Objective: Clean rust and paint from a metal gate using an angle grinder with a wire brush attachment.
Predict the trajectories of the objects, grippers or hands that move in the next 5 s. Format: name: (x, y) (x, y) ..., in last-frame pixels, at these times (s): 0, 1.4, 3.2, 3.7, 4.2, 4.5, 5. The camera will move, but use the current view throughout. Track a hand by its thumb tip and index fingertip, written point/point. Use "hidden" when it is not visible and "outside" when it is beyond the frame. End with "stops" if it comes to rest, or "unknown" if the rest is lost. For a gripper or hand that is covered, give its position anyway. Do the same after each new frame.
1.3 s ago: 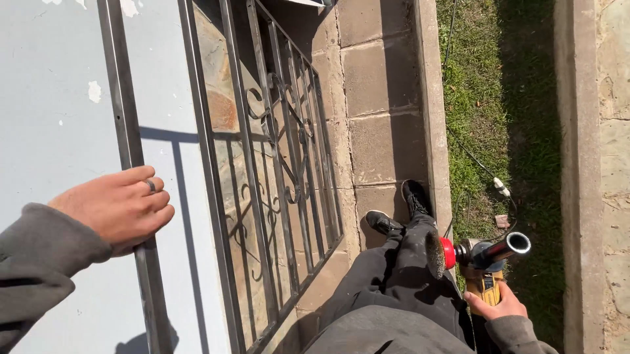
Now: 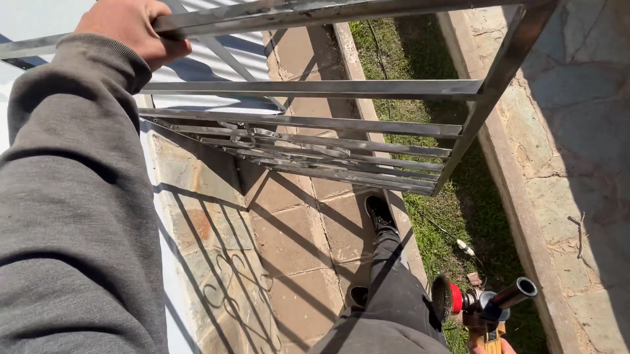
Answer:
metal gate with scrollwork: (300, 128) (228, 247) hidden hidden outside stops
yellow angle grinder with red wire brush: hidden (458, 248) (289, 337) (318, 307) (318, 290) (320, 318) (280, 345)
left hand: (188, 43)/(168, 38) (122, 340)/outside unknown

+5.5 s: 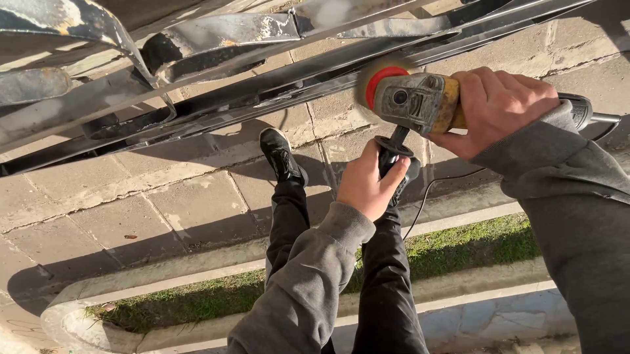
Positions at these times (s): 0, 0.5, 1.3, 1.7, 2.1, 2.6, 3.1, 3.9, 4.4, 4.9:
yellow angle grinder with red wire brush: (421, 102) (414, 129) (419, 100) (418, 105) (413, 114) (425, 94) (422, 98) (430, 104) (426, 110) (426, 91)
left hand: (407, 161)/(389, 154) (400, 175)/(382, 164) (403, 157)/(382, 147) (403, 160)/(383, 152) (399, 164)/(381, 156) (408, 150)/(388, 144) (402, 153)/(385, 147) (404, 160)/(386, 154) (400, 163)/(382, 158) (394, 141)/(373, 136)
right hand: (433, 131)/(466, 78) (425, 154)/(457, 105) (428, 131)/(461, 78) (428, 137)/(458, 79) (423, 139)/(453, 83) (433, 125)/(467, 70) (430, 131)/(464, 81) (437, 138)/(477, 92) (432, 146)/(472, 101) (429, 126)/(470, 75)

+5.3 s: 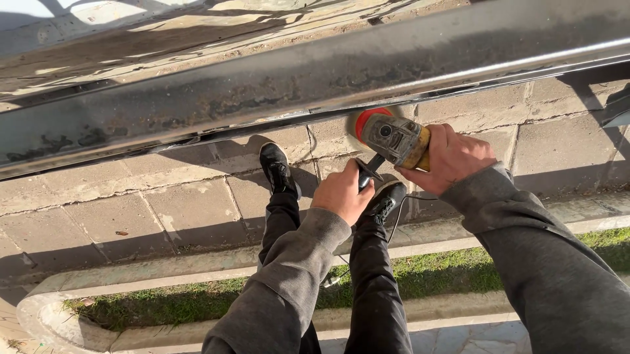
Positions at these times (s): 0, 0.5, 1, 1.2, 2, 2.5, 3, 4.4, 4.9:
left hand: (371, 182)/(356, 172) (371, 183)/(355, 176) (369, 186)/(353, 178) (367, 189)/(353, 180) (371, 189)/(356, 179) (364, 190)/(348, 184) (370, 185)/(355, 175) (368, 183)/(353, 175) (363, 191)/(351, 183)
right hand: (401, 171)/(436, 134) (400, 170)/(434, 137) (399, 174)/(432, 139) (396, 178)/(429, 140) (396, 179)/(433, 141) (392, 177)/(426, 142) (401, 174)/(437, 140) (397, 173)/(436, 142) (392, 181)/(430, 151)

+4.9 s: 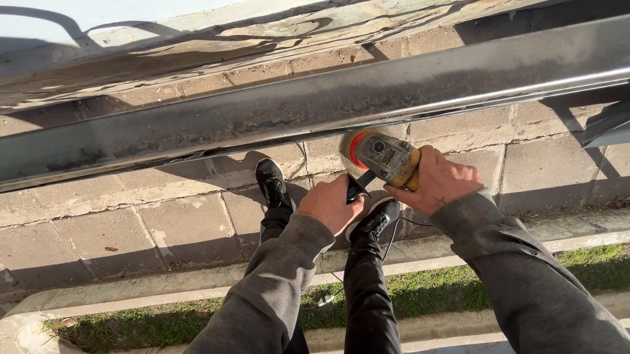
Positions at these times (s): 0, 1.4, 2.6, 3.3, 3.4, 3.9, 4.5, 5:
yellow angle grinder with red wire brush: (391, 159) (400, 153) (383, 155) (387, 141) (369, 137) (416, 124) (389, 153) (367, 168)
left hand: (361, 201)/(349, 193) (366, 197)/(352, 184) (356, 195)/(342, 185) (356, 181)/(344, 171) (345, 180)/(333, 169) (382, 161)/(369, 149) (359, 184)/(347, 168) (337, 194)/(324, 179)
right hand: (389, 192)/(425, 163) (396, 185)/(432, 154) (383, 186)/(420, 155) (382, 171)/(420, 143) (369, 173)/(406, 137) (401, 159)/(438, 139) (384, 179)/(414, 159) (364, 188)/(395, 165)

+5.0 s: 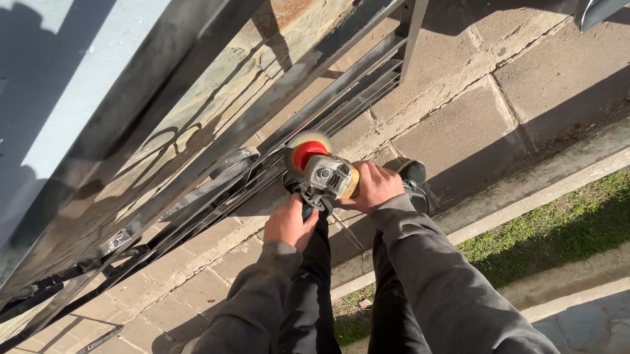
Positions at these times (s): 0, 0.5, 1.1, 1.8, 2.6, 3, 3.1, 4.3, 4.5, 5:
yellow angle grinder with red wire brush: (333, 176) (394, 131) (367, 128) (348, 142) (339, 150) (345, 144) (339, 148) (360, 143) stops
left hand: (318, 208)/(304, 200) (363, 171)/(348, 161) (341, 172)/(325, 158) (324, 186)/(307, 175) (318, 189)/(308, 176) (321, 185)/(308, 174) (320, 187)/(305, 178) (334, 188)/(318, 176) (335, 187)/(324, 172) (337, 191)/(327, 176)
right hand: (339, 195)/(359, 161) (387, 160)/(417, 130) (369, 163)/(405, 126) (347, 178)/(381, 138) (342, 184)/(375, 144) (345, 178)/(381, 139) (344, 178)/(377, 139) (363, 181)/(396, 138) stops

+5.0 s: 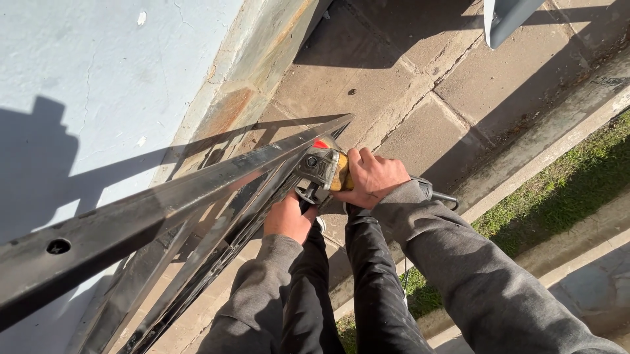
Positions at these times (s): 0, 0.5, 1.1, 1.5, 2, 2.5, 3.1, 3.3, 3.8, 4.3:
yellow angle grinder with red wire brush: (324, 166) (326, 167) (326, 167) (329, 167) (334, 165) (295, 193) (304, 173) (293, 176) (288, 183) (288, 188)
left hand: (316, 210)/(305, 197) (318, 208)/(306, 198) (320, 208)/(307, 200) (320, 209)/(307, 201) (324, 206)/(310, 198) (303, 226)/(292, 219) (306, 211)/(295, 205) (297, 209)/(286, 200) (298, 218)/(288, 206) (297, 219)/(287, 209)
right hand: (333, 198)/(354, 149) (337, 199)/(356, 151) (336, 197)/(357, 153) (338, 198)/(362, 154) (340, 196)/(366, 155) (315, 218)/(323, 172) (318, 201)/(331, 158) (309, 197)/(321, 156) (308, 206)/(319, 166) (306, 209)/(317, 168)

